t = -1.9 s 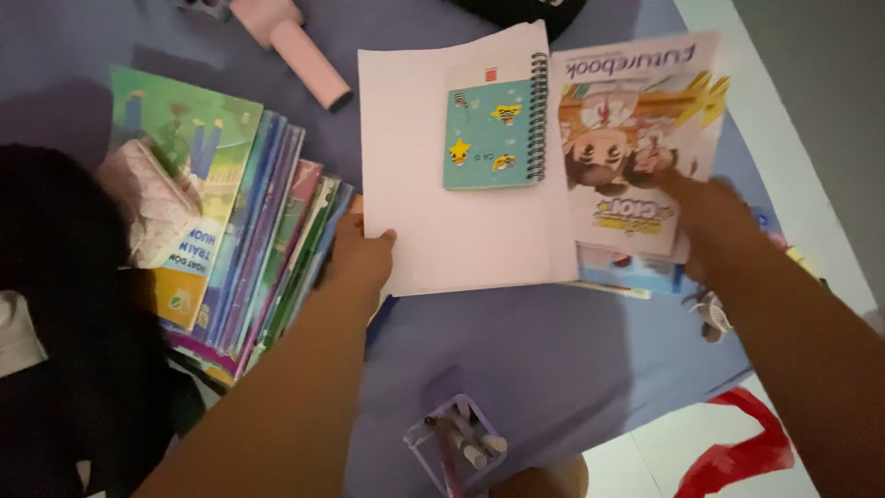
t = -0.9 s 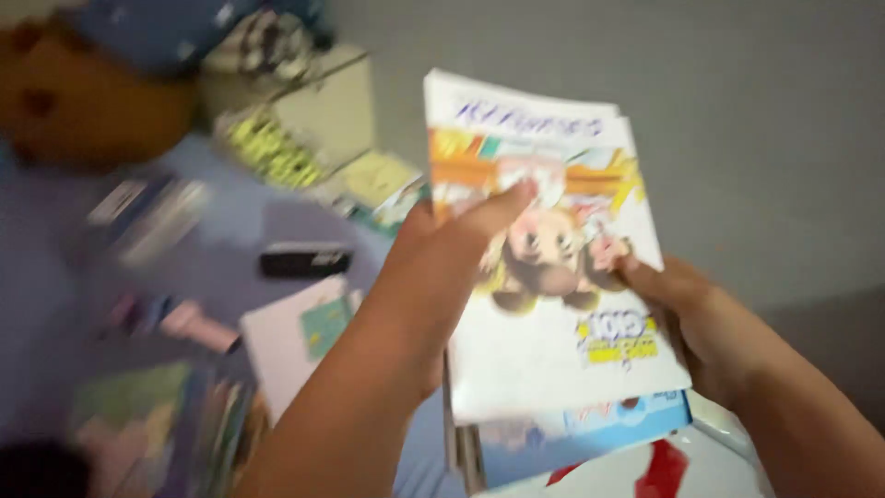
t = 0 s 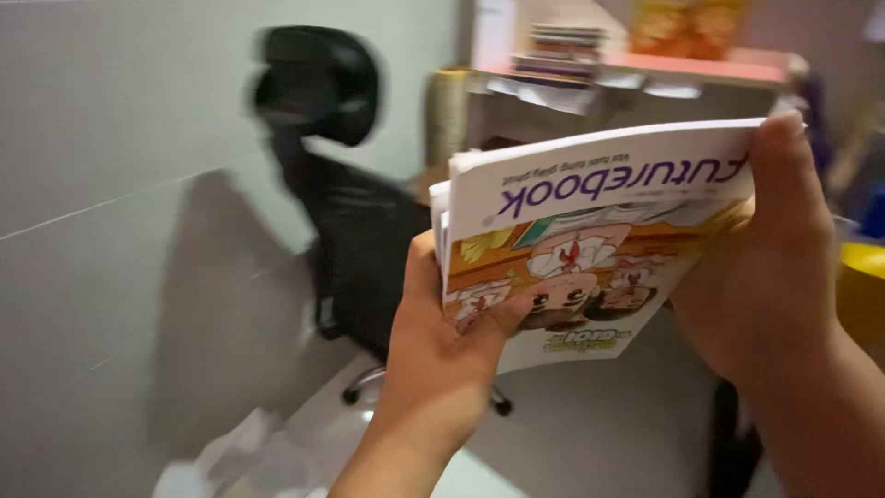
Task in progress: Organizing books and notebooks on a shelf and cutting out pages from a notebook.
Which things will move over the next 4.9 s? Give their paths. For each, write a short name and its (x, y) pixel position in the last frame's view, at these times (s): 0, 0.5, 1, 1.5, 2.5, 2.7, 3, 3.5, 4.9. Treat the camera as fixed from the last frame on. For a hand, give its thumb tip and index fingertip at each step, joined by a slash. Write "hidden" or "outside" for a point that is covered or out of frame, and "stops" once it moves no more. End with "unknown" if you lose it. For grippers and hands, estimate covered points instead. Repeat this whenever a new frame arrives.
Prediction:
stack of notebooks: (595, 242) (748, 218) (668, 189) (651, 195) (651, 208) (660, 215) (673, 170) (664, 177) (652, 207)
left hand: (527, 311)/(482, 240) (686, 251)/(669, 209) (634, 213)/(614, 190) (626, 175)/(626, 178) (615, 179)/(623, 198) (669, 184)/(643, 178) (673, 177)/(671, 177) (655, 170)/(651, 185) (626, 213)/(620, 181)
right hand: (788, 131)/(672, 92) (869, 170)/(815, 167) (725, 165)/(706, 169) (691, 185)/(674, 185) (714, 200)/(684, 205) (714, 186)/(683, 196) (695, 143)/(673, 162) (639, 219)/(641, 215) (670, 220)/(668, 218)

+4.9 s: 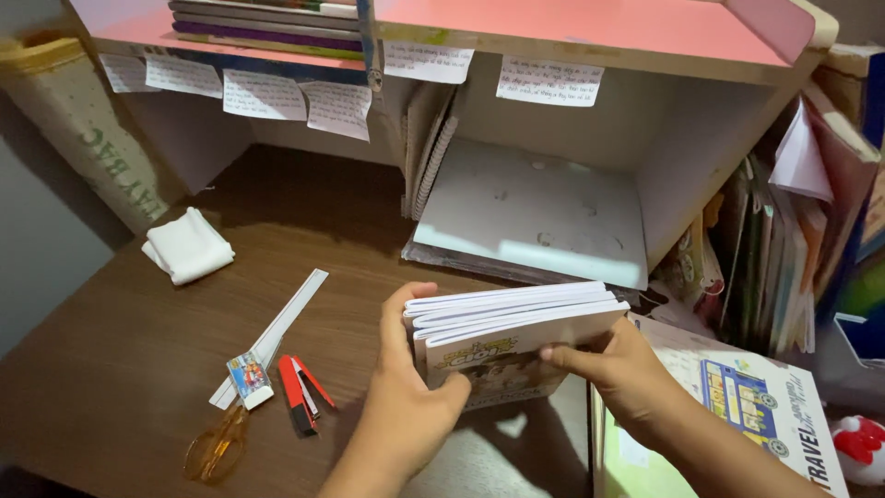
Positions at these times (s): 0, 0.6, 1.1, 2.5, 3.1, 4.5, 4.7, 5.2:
stack of notebooks: (509, 339) (517, 341) (514, 357) (486, 344) (504, 336) (499, 319) (495, 317) (472, 361)
Futurebook cartoon notebook: hidden hidden hidden (688, 201) (539, 278) hidden hidden hidden
left hand: (447, 388)/(431, 283) (466, 380)/(444, 294) (459, 399)/(442, 336) (459, 339)/(418, 303) (462, 354)/(415, 299) (461, 332)/(437, 315) (440, 343)/(429, 317) (409, 283)/(402, 332)
right hand: (549, 361)/(545, 339) (557, 365)/(562, 288) (544, 377)/(543, 367) (739, 226)/(745, 224) (610, 287)/(586, 278) (575, 283)/(548, 288) (564, 278)/(542, 285) (507, 325)/(524, 314)

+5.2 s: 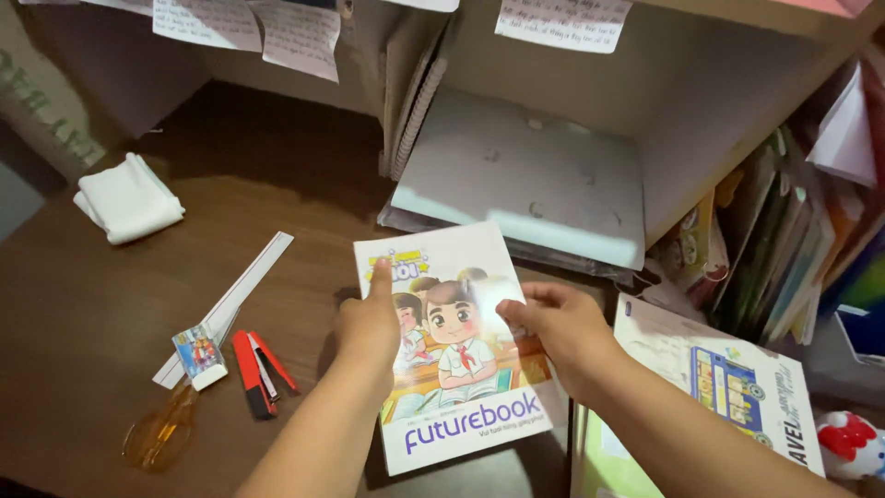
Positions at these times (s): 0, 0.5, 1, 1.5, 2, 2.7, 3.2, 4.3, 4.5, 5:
stack of notebooks: (454, 353) (417, 360) (341, 287) stops
Futurebook cartoon notebook: (454, 346) (530, 334) (471, 344) (409, 365) (401, 373) (406, 373) (412, 371) (393, 383) (394, 379) (410, 369)
left hand: (384, 256)/(375, 310) (405, 286)/(360, 286) (445, 313)/(415, 278) (302, 374)/(309, 302) (259, 348)/(294, 341) (264, 351)/(296, 342) (258, 350)/(287, 346) (237, 373)/(271, 361) (251, 370)/(277, 354) (303, 350)/(337, 333)
right hand: (494, 308)/(512, 295) (578, 293)/(577, 281) (510, 304)/(482, 311) (515, 302)/(490, 310) (514, 303)/(487, 311) (524, 314)/(501, 325) (548, 301)/(521, 318) outside/(358, 369) outside/(362, 364) (391, 470)/(410, 348)

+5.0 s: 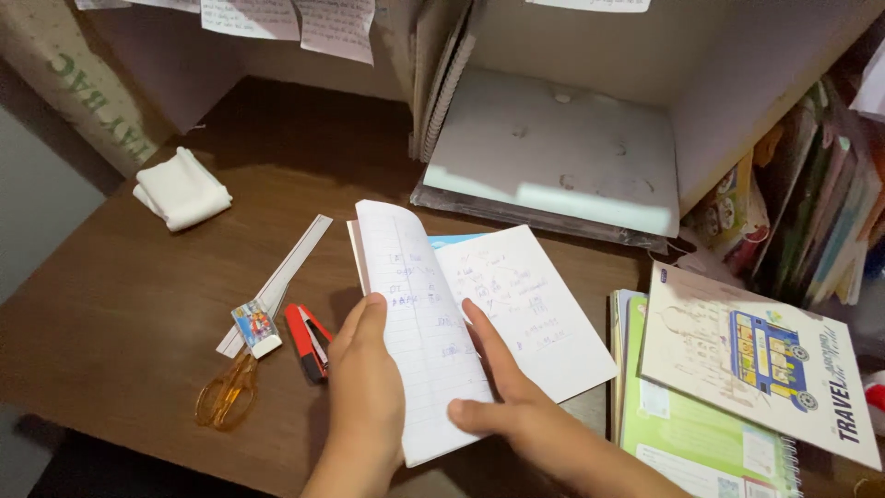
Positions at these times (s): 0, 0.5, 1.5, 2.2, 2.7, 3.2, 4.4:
Futurebook cartoon notebook: (467, 325) (493, 323) (497, 318) (511, 323) (511, 312) (494, 324) (463, 244)
left hand: (371, 306)/(396, 294) (407, 299)/(427, 285) (413, 296)/(429, 283) (423, 282)/(433, 278) (403, 284)/(436, 285) (411, 292)/(421, 285) (345, 347)/(333, 349)
right hand: (456, 413)/(463, 309) (524, 319)/(475, 300) (540, 308)/(479, 298) (656, 252)/(640, 225) (538, 280)/(490, 291) (602, 262)/(567, 296) (631, 272)/(605, 255)

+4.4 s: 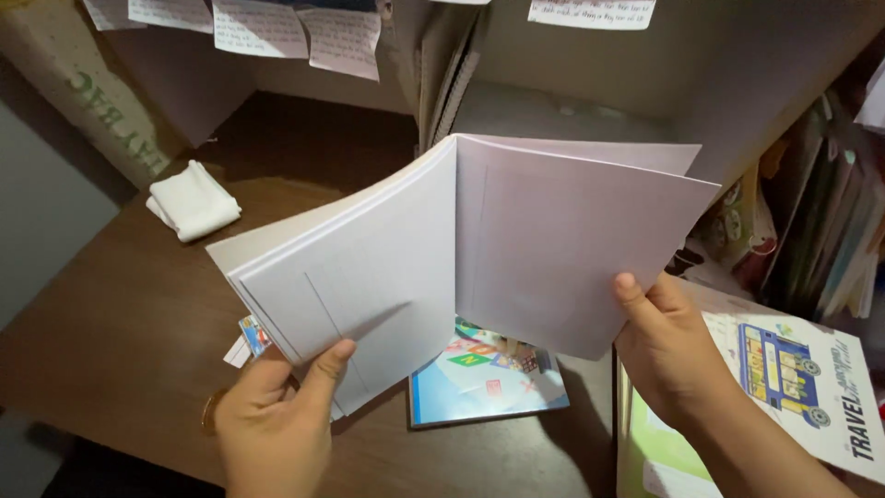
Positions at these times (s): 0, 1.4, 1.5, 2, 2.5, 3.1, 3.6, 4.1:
Futurebook cartoon notebook: (456, 256) (465, 284) (466, 281) (485, 348) (476, 358) (465, 356) (487, 377) (482, 368)
white notebook pages: (581, 249) (567, 277) (568, 273) (563, 337) (545, 354) (530, 357) (567, 380) (553, 366)
left hand: (340, 357)/(329, 359) (366, 394)/(350, 383) (364, 388)/(350, 392) (399, 339)/(399, 264) (453, 321)/(453, 280) (449, 310)/(452, 268) (470, 277)/(454, 268) (451, 254)/(435, 275)
right hand: (622, 283)/(598, 267) (610, 291)/(588, 275) (612, 289)/(591, 274) (590, 298)/(588, 295) (584, 340)/(584, 373) (573, 367)/(562, 399) (627, 380)/(611, 380) (608, 381)/(583, 403)

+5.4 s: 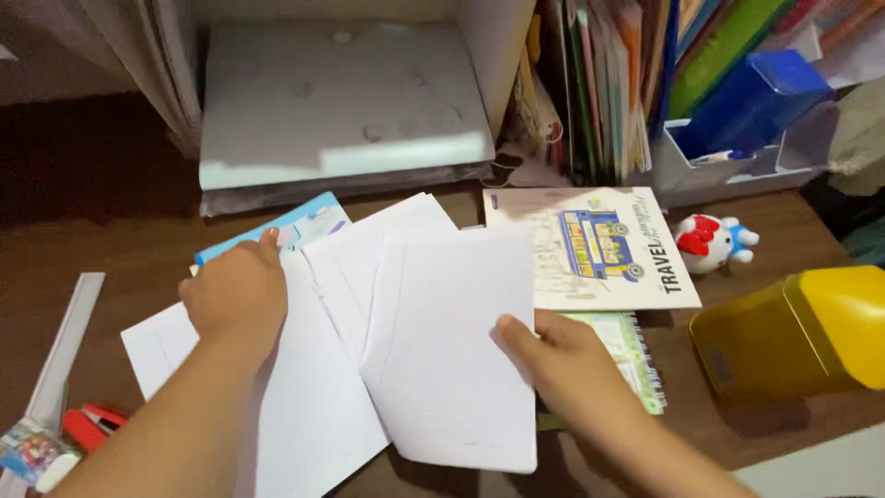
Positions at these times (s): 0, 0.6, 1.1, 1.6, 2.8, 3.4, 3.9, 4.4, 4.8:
Futurebook cartoon notebook: (332, 346) (314, 312) (292, 314) (286, 317) (254, 310) stops
white notebook pages: (456, 346) (400, 290) (422, 327) (523, 275) (90, 491) outside outside (191, 311) (234, 310)
red stapler: (94, 425) (94, 425) (94, 425) (94, 425) hidden outside outside outside (137, 39)
left hand: (273, 229)/(261, 271) (310, 272)/(316, 239) (308, 274)/(310, 235) (328, 251)/(333, 239) outside outside outside (89, 276)/(117, 310) (135, 264)/(168, 302)
right hand: (508, 336)/(495, 340) (445, 301)/(440, 315) (471, 370)/(493, 384) (588, 333)/(576, 334) (175, 409)/(193, 418) (8, 315)/(55, 316) outside outside outside

